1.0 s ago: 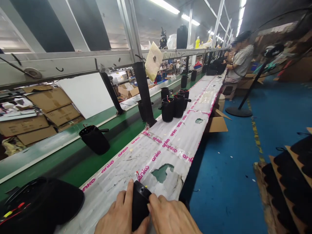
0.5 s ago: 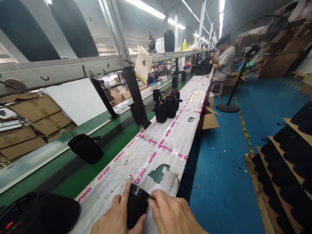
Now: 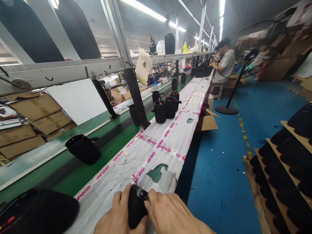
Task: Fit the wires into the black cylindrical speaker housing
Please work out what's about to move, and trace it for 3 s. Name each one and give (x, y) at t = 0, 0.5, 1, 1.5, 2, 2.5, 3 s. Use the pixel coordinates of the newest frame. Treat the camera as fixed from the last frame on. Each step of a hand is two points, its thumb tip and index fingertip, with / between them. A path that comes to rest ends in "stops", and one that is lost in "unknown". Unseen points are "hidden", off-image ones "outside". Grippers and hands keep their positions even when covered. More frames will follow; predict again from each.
right hand: (149, 203)/(151, 207) (150, 205)/(152, 210) (155, 205)/(152, 207) (150, 200)/(151, 203) (154, 205)/(155, 210) (156, 209)/(156, 214) (155, 207)/(156, 212)

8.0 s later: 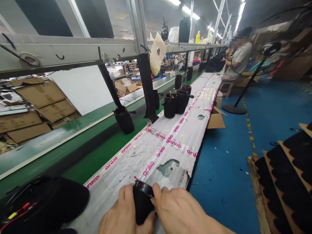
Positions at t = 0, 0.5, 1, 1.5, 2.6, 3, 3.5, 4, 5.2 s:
black cylindrical speaker housing: hidden hidden (141, 204) (143, 206) (144, 207) (146, 206) (149, 209) (147, 208) hidden
yellow and black utility knife: hidden hidden (154, 198) (200, 190) (199, 185) (199, 180) (202, 186) (159, 203) hidden
right hand: (164, 203)/(156, 196) (162, 211)/(162, 211) (155, 202)/(161, 197) (160, 197)/(160, 198) (166, 195)/(162, 198) (166, 196)/(162, 197) (166, 199)/(167, 199) (159, 207)/(159, 211) unknown

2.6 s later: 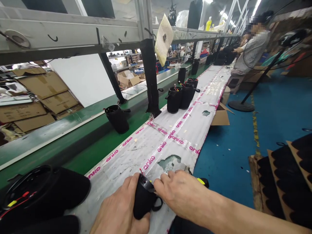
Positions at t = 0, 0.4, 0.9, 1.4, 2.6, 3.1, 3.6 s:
yellow and black utility knife: (201, 182) (202, 177) (204, 183) (159, 197) hidden (159, 195) (160, 197)
left hand: (139, 208)/(139, 175) (138, 207)/(141, 176) (141, 211)/(139, 176) (144, 203)/(138, 176) unknown
right hand: (166, 189)/(162, 192) (166, 190)/(162, 191) (166, 193)/(167, 194) (159, 200)/(159, 204) unknown

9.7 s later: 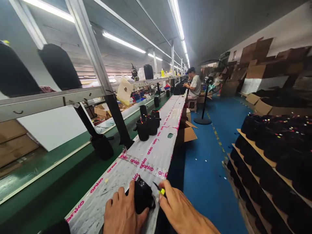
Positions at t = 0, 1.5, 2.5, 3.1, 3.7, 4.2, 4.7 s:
black cylindrical speaker housing: (140, 198) (141, 196) (142, 197) (142, 197) (139, 201) (136, 203) (136, 205)
yellow and black utility knife: (162, 191) hidden (154, 193) (153, 194) (153, 192) (156, 196) (149, 202)
left hand: (139, 206)/(132, 183) (140, 199)/(132, 182) (141, 202)/(133, 182) (144, 201)/(133, 182) unknown
right hand: (162, 195)/(157, 190) (154, 203)/(152, 201) (157, 201)/(156, 201) (154, 201)/(155, 199) (149, 195)/(151, 194) (154, 200)/(153, 206) (150, 207)/(150, 205)

